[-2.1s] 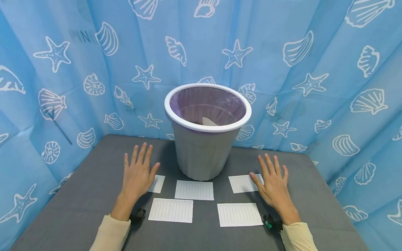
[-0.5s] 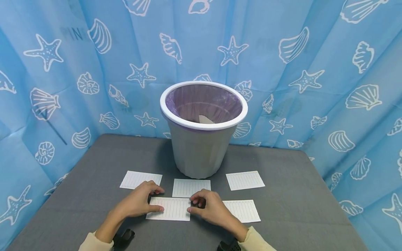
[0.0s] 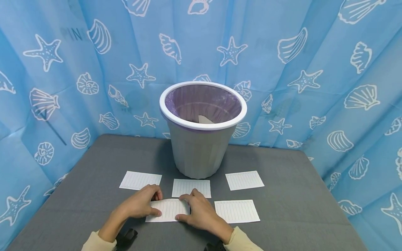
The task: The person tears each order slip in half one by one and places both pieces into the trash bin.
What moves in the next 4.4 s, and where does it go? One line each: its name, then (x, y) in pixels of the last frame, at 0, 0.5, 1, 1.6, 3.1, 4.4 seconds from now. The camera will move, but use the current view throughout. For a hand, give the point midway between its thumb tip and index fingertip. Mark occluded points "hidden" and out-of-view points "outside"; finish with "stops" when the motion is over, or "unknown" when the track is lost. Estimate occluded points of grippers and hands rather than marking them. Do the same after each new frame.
white lined order slip: (168, 210) (174, 201) (193, 178) (199, 174) (199, 181) (181, 164)
left hand: (165, 207) (172, 195) (189, 169) (199, 165) (202, 169) (185, 149)
right hand: (182, 208) (188, 198) (204, 171) (209, 166) (207, 171) (235, 150)

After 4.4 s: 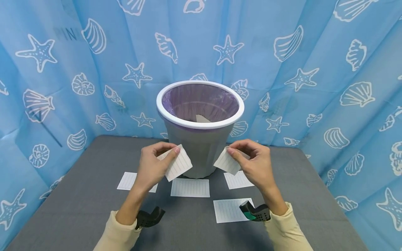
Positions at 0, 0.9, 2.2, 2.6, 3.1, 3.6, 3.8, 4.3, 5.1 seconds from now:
white lined order slip: (178, 164) (193, 86) hidden hidden hidden hidden hidden hidden hidden
left hand: (183, 148) (199, 69) (202, 87) (206, 107) (220, 151) (225, 183) (226, 189) (228, 201) (226, 201)
right hand: (233, 149) (228, 75) (233, 91) (245, 117) (246, 154) (241, 181) (239, 187) (236, 203) (236, 202)

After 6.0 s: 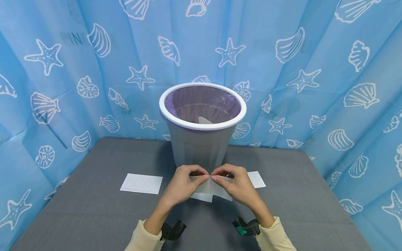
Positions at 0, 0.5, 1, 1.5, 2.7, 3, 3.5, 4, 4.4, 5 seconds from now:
white lined order slip: (211, 186) (206, 181) (205, 183) (204, 185) (198, 181) (198, 180) (198, 178) (192, 175) (187, 174) (182, 155)
left hand: (213, 177) (207, 174) (208, 175) (206, 174) (204, 170) (202, 169) (198, 166) (194, 164) (193, 160) (189, 139)
right hand: (215, 178) (211, 174) (211, 174) (210, 174) (211, 173) (212, 172) (218, 168) (222, 167) (227, 164) (235, 145)

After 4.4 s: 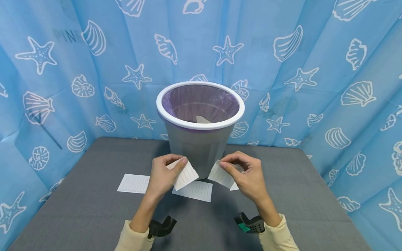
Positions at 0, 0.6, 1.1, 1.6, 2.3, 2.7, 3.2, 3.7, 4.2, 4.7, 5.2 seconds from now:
white lined order slip: (185, 175) (180, 156) (184, 125) (190, 91) (196, 76) (195, 82) hidden hidden hidden hidden hidden
left hand: (191, 160) (187, 139) (191, 106) (198, 71) (200, 59) (200, 60) (196, 67) (198, 82) (197, 109) (196, 141) (190, 157)
right hand: (225, 164) (234, 144) (238, 111) (228, 81) (221, 65) (221, 68) (228, 72) (230, 87) (233, 114) (229, 143) (225, 160)

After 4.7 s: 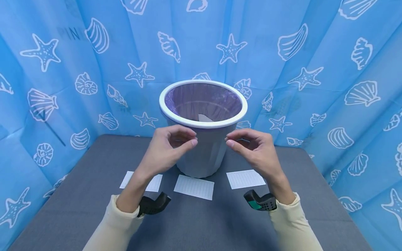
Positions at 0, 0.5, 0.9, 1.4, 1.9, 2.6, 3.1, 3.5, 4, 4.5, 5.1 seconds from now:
white lined order slip: (194, 187) (194, 187) (194, 187) (194, 187) (194, 187) (194, 188) (195, 193) (197, 187) (197, 182) (199, 180) (200, 180)
left hand: (200, 140) (193, 156) (191, 161) (186, 165) (185, 172) (185, 181) (187, 187) (194, 183) (198, 176) (200, 173) (202, 173)
right hand: (232, 142) (227, 159) (223, 164) (217, 170) (213, 176) (209, 187) (209, 187) (209, 183) (208, 177) (208, 173) (208, 173)

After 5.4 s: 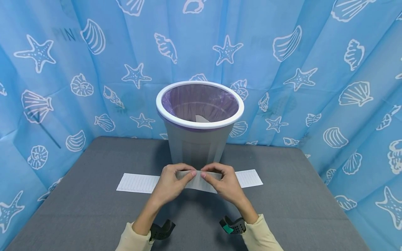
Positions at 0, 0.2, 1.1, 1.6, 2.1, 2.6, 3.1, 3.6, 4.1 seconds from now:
white lined order slip: (199, 181) (198, 182) (197, 184) (196, 184) (191, 180) (184, 176) (179, 174) (179, 173) (178, 171)
left hand: (201, 173) (201, 173) (198, 173) (198, 172) (194, 169) (187, 164) (183, 163) (182, 161) (181, 156)
right hand: (205, 174) (205, 174) (204, 175) (204, 174) (206, 173) (208, 172) (209, 171) (213, 169) (223, 163)

